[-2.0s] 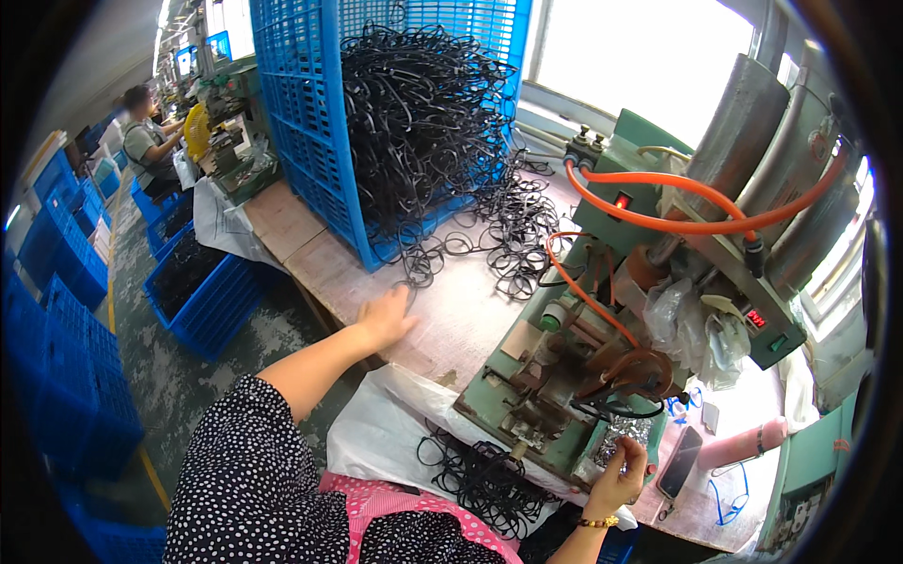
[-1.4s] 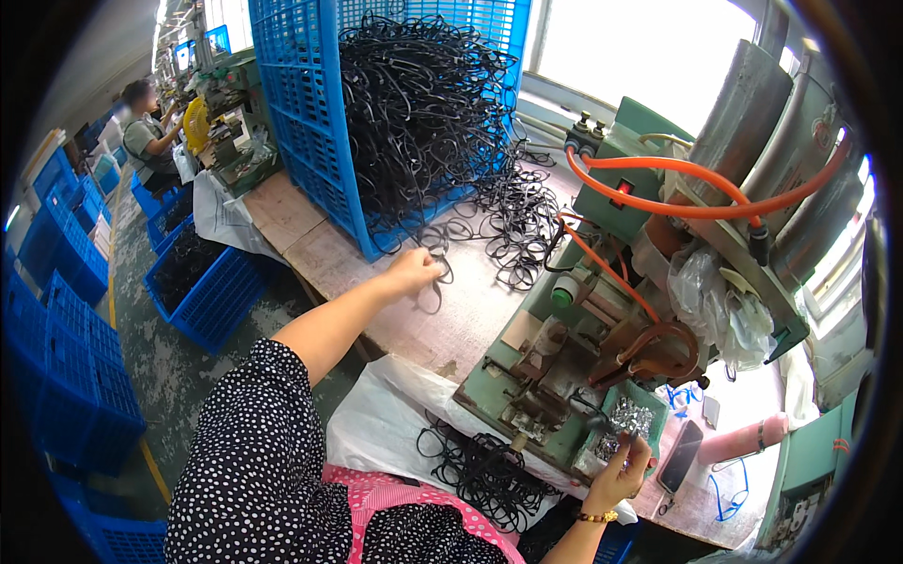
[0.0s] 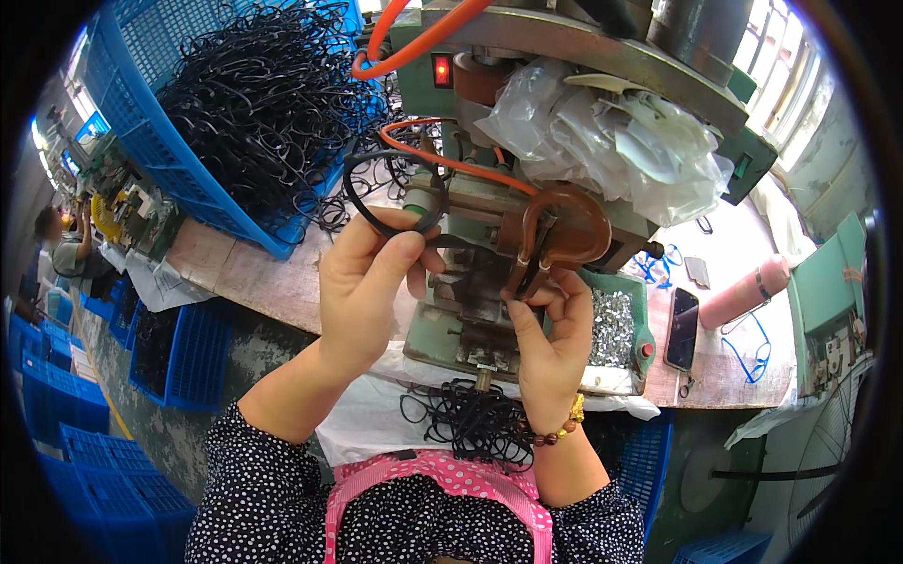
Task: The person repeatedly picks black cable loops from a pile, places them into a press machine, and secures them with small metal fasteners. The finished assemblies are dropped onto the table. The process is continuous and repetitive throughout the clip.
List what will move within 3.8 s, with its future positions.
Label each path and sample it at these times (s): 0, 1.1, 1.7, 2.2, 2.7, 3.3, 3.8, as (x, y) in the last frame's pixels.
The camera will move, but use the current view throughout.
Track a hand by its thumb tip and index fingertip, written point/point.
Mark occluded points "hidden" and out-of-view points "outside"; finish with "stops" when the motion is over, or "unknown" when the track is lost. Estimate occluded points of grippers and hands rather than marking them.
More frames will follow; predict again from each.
black eyeglass frame: (416, 226) (552, 314) (551, 301) (551, 301) (551, 301) hidden hidden
black eyeglass frame: hidden (328, 225) (328, 225) (334, 223) (358, 243) (431, 228) (509, 297)
left hand: (410, 243)/(418, 225) (531, 332)/(522, 305) (341, 217)/(329, 206) (339, 222)/(338, 213) (350, 245)/(354, 241) (394, 231)/(407, 217) (484, 310)/(489, 297)
right hand: (512, 305)/(543, 269) (594, 341)/(599, 330) (619, 333)/(624, 324) (617, 334)/(616, 329) (609, 332)/(610, 325) (527, 307)/(546, 283) (543, 314)/(566, 271)

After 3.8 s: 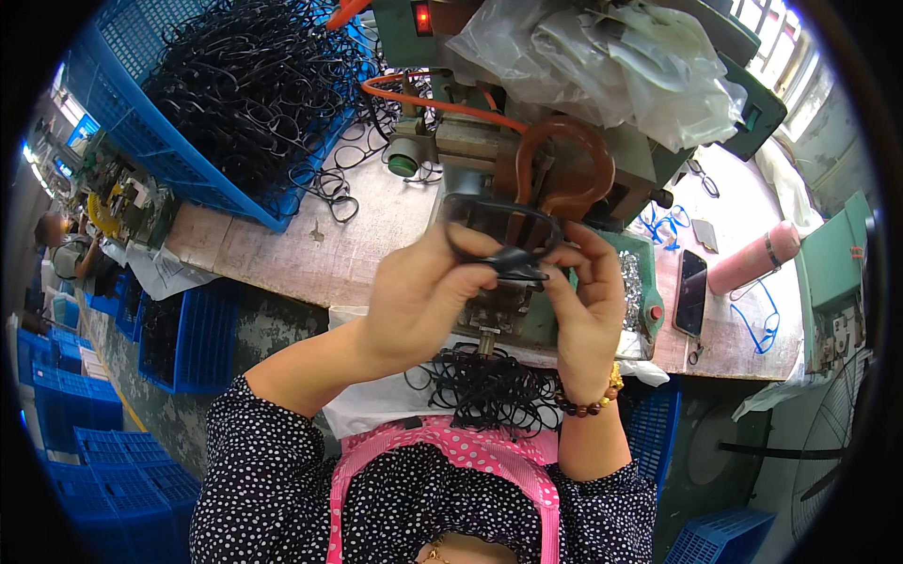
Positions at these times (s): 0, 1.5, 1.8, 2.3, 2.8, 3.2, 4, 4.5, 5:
black eyeglass frame: (504, 247) (560, 253) (560, 253) (560, 253) (560, 253) hidden hidden hidden hidden
black eyeglass frame: (336, 196) (336, 196) (315, 180) (392, 239) (360, 223) (328, 217) (388, 186) (441, 227) (542, 252)
left hand: (481, 267)/(487, 253) (356, 223)/(349, 220) (300, 167)/(304, 176) (399, 226)/(391, 231) (371, 222)/(383, 223) (322, 223)/(341, 208) (379, 203)/(389, 187) (431, 247)/(439, 225) (517, 278)/(508, 259)
right hand: (546, 272)/(569, 227) (600, 300)/(604, 298) (614, 293)/(616, 290) (611, 296)/(618, 283) (597, 295)/(599, 282) (569, 276)/(574, 267) (523, 270)/(538, 247) (522, 269)/(550, 224) (641, 289)/(656, 267)

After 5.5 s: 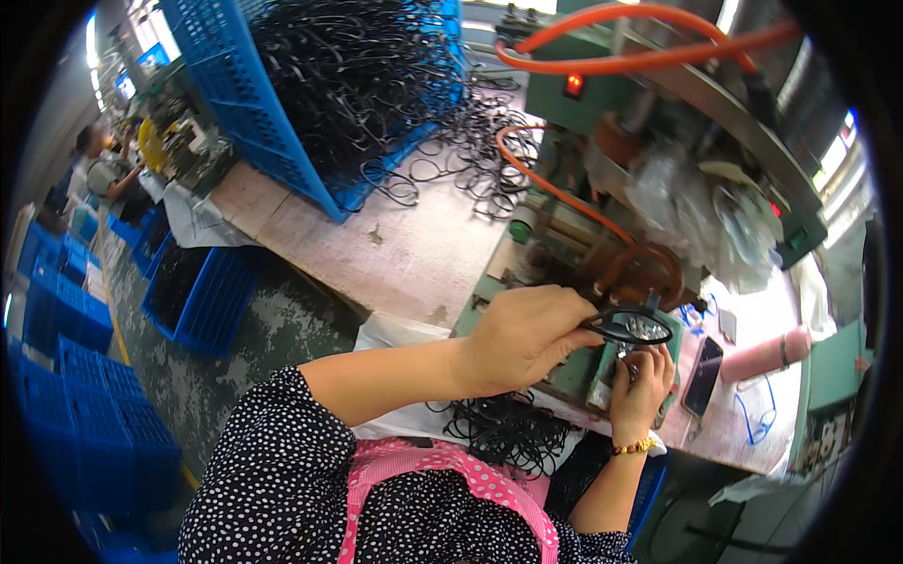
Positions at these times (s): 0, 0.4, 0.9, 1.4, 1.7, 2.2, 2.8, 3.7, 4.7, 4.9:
black eyeglass frame: hidden hidden hidden (379, 198) (393, 205) (436, 200) (523, 204) (614, 317) (626, 322) (626, 322)
black eyeglass frame: hidden hidden hidden hidden hidden hidden hidden (438, 255) (437, 242) (438, 200)
left hand: (586, 341)/(588, 317) (424, 218)/(423, 199) (402, 193)/(398, 181) (400, 240)/(401, 229) (374, 212)/(377, 204) (428, 210)/(429, 207) (493, 216)/(509, 204) (575, 335)/(576, 315) (414, 248)/(416, 241) (423, 221)/(422, 221)
right hand: (627, 365)/(633, 358) (644, 365)/(648, 362) (645, 372)/(647, 363) (645, 370)/(648, 358) (646, 369)/(646, 359) (640, 360)/(641, 351) (573, 322)/(612, 290) (674, 373)/(685, 361) (645, 365)/(645, 358) (642, 360)/(644, 352)

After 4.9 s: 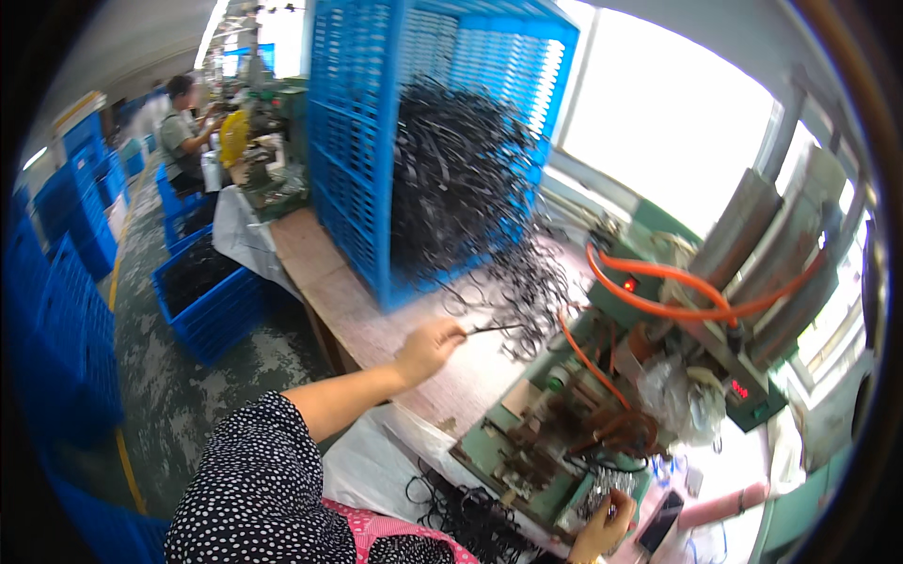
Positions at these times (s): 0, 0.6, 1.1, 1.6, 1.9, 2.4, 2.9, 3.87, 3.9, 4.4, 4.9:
black eyeglass frame: (483, 330) (453, 368) (458, 400) (465, 403) (534, 387) (580, 379) (613, 453) stops
black eyeglass frame: (426, 349) (426, 349) (426, 349) (426, 349) (426, 349) (426, 349) (426, 349) (426, 349) (426, 349) (427, 347) (459, 384)
left hand: (463, 342)/(461, 341) (446, 374)/(463, 353) (452, 392)/(466, 395) (446, 390)/(458, 394) (498, 381)/(510, 375) (549, 377)/(556, 364) (566, 458)/(572, 450) (564, 464)/(578, 443) (547, 452)/(563, 433) (424, 358)/(423, 349) (454, 376)/(459, 378)
right hand: (609, 498)/(613, 492) (613, 498)/(618, 488) (612, 499)/(618, 491) (611, 506)/(619, 499) (590, 479)/(602, 472) (566, 453)/(602, 436) (598, 478)/(615, 461) (601, 495)/(605, 495) (600, 496)/(604, 495) (590, 514)/(605, 512) (609, 499)/(612, 491)

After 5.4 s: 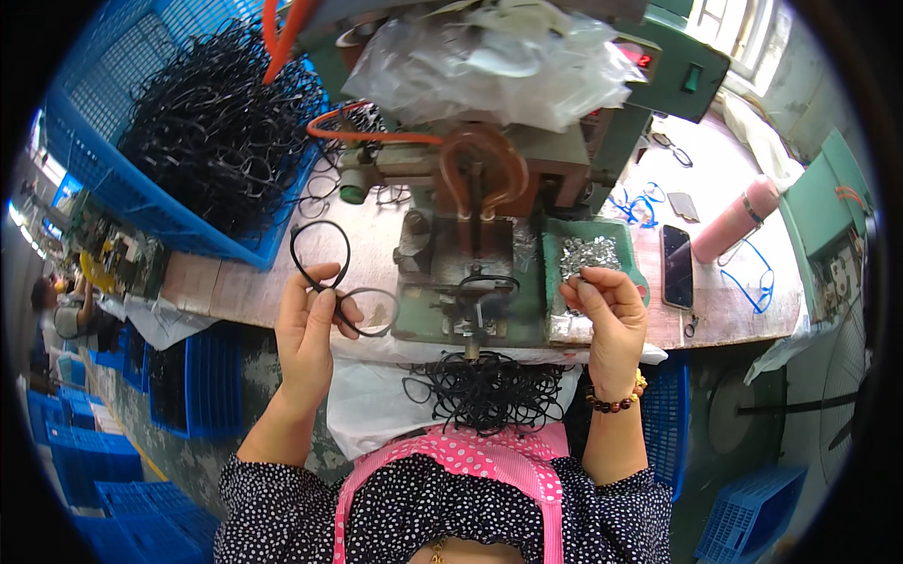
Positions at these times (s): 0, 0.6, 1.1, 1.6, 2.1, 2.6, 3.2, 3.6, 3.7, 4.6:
black eyeglass frame: (341, 286) (362, 190) (423, 253) (507, 235) (555, 246) (566, 227) (574, 234) (574, 234) (574, 234) hidden
black eyeglass frame: hidden hidden hidden (319, 195) (319, 195) (319, 195) (319, 195) (326, 209) (342, 231) (339, 240)
left hand: (326, 291)/(334, 266) (350, 214)/(364, 192) (402, 261)/(412, 242) (472, 269)/(464, 261) (501, 291)/(478, 266) (508, 282)/(483, 265) (385, 230)/(370, 204) (367, 236)/(352, 225) (380, 250)/(366, 241) (337, 244)/(329, 247)
right hand: (582, 287)/(582, 271) (496, 264)/(503, 247) (494, 267)/(514, 222) (577, 265)/(582, 237) (642, 279)/(649, 260) (586, 278)/(593, 260) (597, 275)/(608, 266) (601, 274)/(607, 261) (600, 277)/(602, 261) (615, 282)/(614, 276)

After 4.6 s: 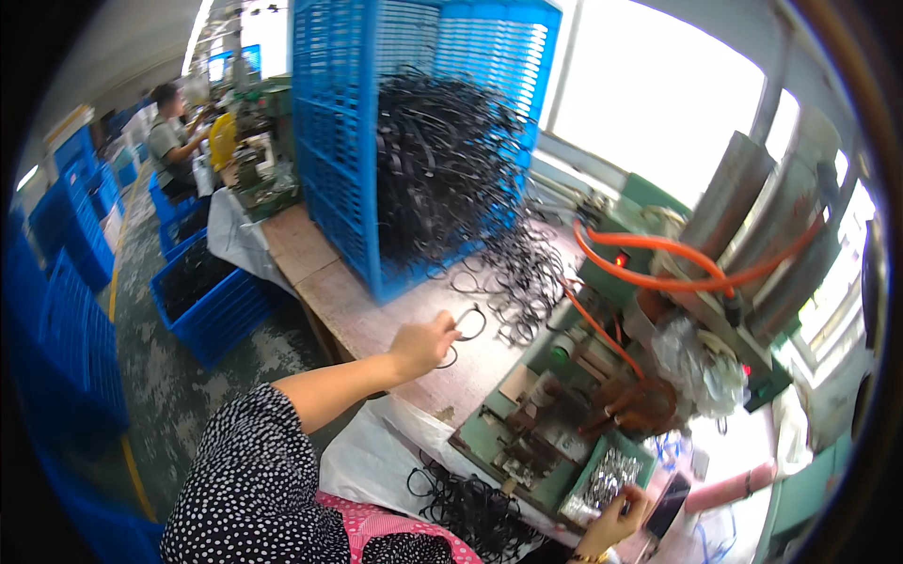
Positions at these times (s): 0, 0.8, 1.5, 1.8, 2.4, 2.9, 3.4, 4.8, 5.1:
black eyeglass frame: (459, 336) (556, 349) (602, 429) (602, 441) (607, 448) (607, 448) (607, 448) hidden hidden
black eyeglass frame: hidden hidden hidden hidden hidden (477, 289) (447, 332) (562, 358) (573, 427)
left hand: (454, 337)/(445, 334) (541, 357)/(548, 344) (575, 440)/(573, 430) (568, 455)/(577, 434) (546, 413)/(553, 395) (475, 311)/(471, 290) (440, 334)/(449, 312) (549, 364)/(562, 357) (549, 432)/(561, 426)
right hand: (624, 494)/(626, 490) (565, 438)/(601, 419) (624, 472)/(639, 454) (633, 496)/(643, 485) (616, 487)/(619, 481) (619, 494)/(623, 490) (619, 493)/(621, 486) (566, 438)/(602, 418) (581, 448)/(609, 428)

